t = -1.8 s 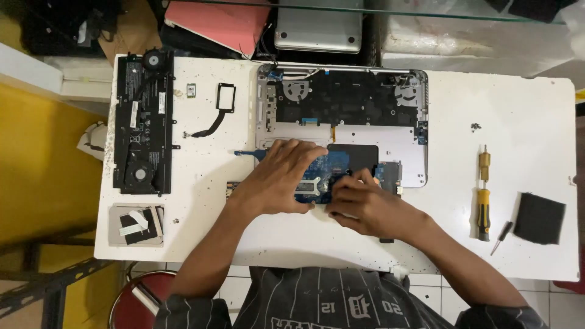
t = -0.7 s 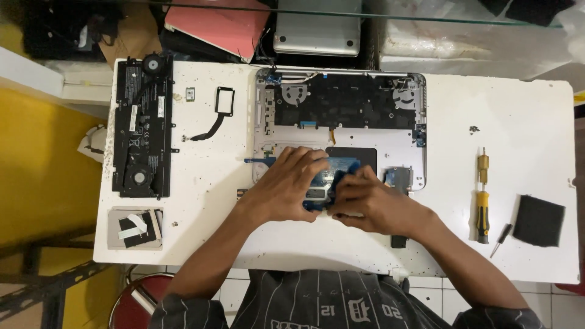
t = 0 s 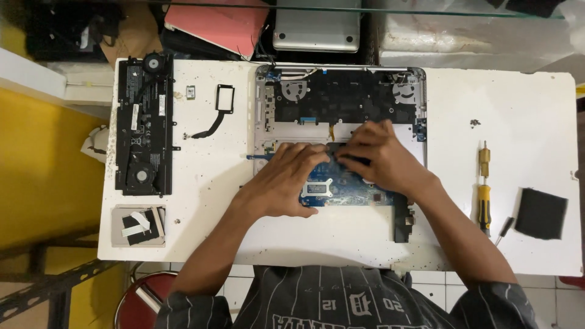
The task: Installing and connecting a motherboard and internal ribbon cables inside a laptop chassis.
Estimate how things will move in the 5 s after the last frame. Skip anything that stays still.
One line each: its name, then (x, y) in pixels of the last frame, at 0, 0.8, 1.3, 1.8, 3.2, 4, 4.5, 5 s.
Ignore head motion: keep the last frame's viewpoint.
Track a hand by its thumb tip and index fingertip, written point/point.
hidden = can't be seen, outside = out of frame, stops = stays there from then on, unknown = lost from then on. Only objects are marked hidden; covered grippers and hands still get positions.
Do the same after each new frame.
small black brush: (352, 159) (326, 195) (326, 196) (323, 189) (311, 180) (309, 186) (317, 195) (314, 196)
left hand: (313, 212)/(330, 158) (311, 209)/(324, 160) (312, 209)/(325, 161) (312, 209)/(326, 159) (312, 207)/(313, 173) stops
right hand: (340, 161)/(340, 156) (323, 214)/(326, 210) (323, 209)/(326, 206) (321, 201)/(326, 197) (304, 186)/(310, 184) (308, 193)/(309, 192) (317, 205)/(318, 200) (318, 202)/(315, 203)

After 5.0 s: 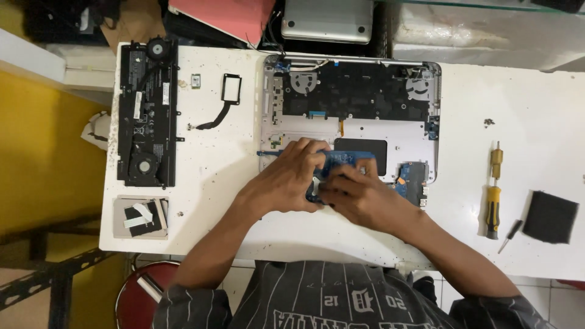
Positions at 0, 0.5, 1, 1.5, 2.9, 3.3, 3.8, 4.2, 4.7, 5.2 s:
small black brush: (323, 193) (334, 189) (338, 186) (336, 182) (324, 192) (331, 190) (327, 192) (332, 191) stops
right hand: (326, 199)/(324, 200) (333, 198)/(332, 200) (339, 197)/(335, 197) (338, 190)/(335, 189) (324, 200)/(328, 199) (329, 196)/(339, 194) (322, 205)/(329, 199) (330, 198)/(339, 194) (335, 196)/(349, 195) (332, 198)/(336, 194)

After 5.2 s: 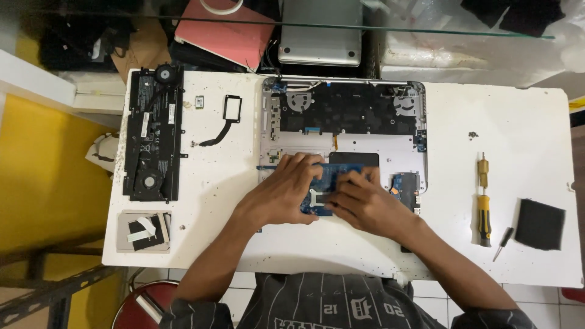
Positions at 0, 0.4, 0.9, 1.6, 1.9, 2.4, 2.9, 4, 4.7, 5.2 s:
blue laptop motherboard: (328, 191) (330, 191) (337, 192) (340, 192) (340, 193) (342, 192) (342, 196) (343, 191) stops
small black brush: (329, 199) (343, 199) (332, 194) (339, 190) (352, 194) (363, 160) (328, 182) (315, 201) (316, 200) (319, 219)
left hand: (314, 219)/(322, 181) (316, 215)/(324, 182) (325, 216)/(329, 184) (327, 218)/(331, 177) (327, 217)/(331, 178) (326, 216)/(331, 177) (323, 219)/(329, 181) (313, 221)/(320, 174) (312, 224)/(322, 174) (309, 226)/(318, 174)
right hand: (327, 207)/(330, 203) (336, 202)/(342, 201) (335, 205)/(334, 203) (335, 198)/(336, 193) (340, 199)/(339, 193) (357, 160)/(359, 155) (325, 194)/(327, 192) (317, 212)/(317, 205) (319, 209)/(317, 201) (318, 225)/(313, 225)

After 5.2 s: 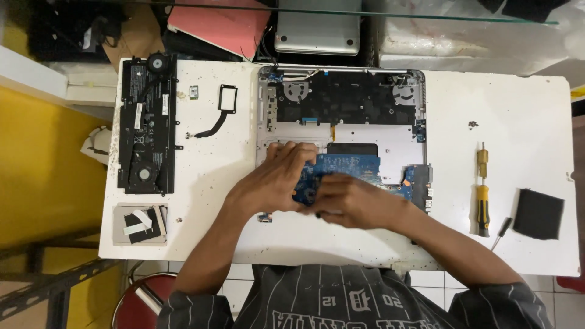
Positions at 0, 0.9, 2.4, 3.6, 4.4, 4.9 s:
small black brush: (317, 210) (313, 203) (312, 192) (316, 183) (323, 157) (319, 195)
right hand: (316, 217)/(311, 216) (319, 210)/(314, 210) (314, 195)/(314, 193) (312, 186)/(315, 186) (320, 162)/(321, 158) (315, 199)/(320, 194)

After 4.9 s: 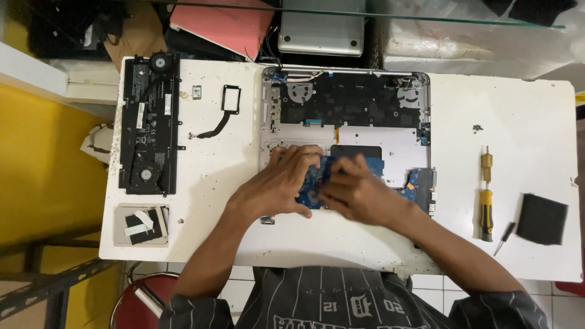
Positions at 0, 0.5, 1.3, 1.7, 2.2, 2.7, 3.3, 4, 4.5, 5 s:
small black brush: (323, 197) (322, 213) (324, 195) (326, 176) (323, 185) (325, 176) (329, 161) (322, 198) (337, 210) (342, 229)
right hand: (319, 202)/(324, 197) (316, 219)/(318, 215) (323, 198)/(324, 192) (324, 183)/(326, 179) (325, 190)/(324, 189) (332, 185)/(328, 184) (329, 167)/(332, 162) (319, 205)/(324, 205) (333, 218)/(337, 216) (333, 231)/(339, 229)

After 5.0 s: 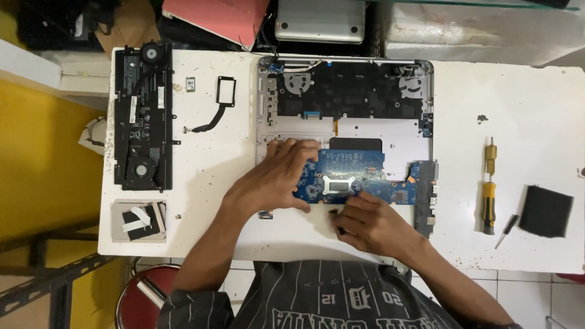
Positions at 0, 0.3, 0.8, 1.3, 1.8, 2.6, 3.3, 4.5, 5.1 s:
blue laptop motherboard: (346, 180) (346, 180) (346, 181) (347, 181) (345, 181) (346, 181) (345, 180) (352, 186) (372, 188)
small black brush: (339, 226) (341, 226) (351, 221) (348, 208) (338, 206) (388, 197) (342, 209) (369, 148) (392, 147)
left hand: (306, 214)/(320, 162) (307, 216)/(321, 161) (306, 215)/(320, 162) (306, 216)/(321, 164) (305, 214)/(319, 164) (306, 215)/(321, 163) (322, 210)/(336, 164) (324, 208)/(341, 170) (330, 210)/(344, 172)
right hand: (330, 228)/(336, 226) (333, 223)/(337, 225) (341, 218)/(345, 219) (340, 208)/(343, 209) (331, 210)/(339, 211) (375, 194)/(379, 193) (340, 218)/(337, 215) (366, 148)/(366, 145) (391, 149)/(391, 150)

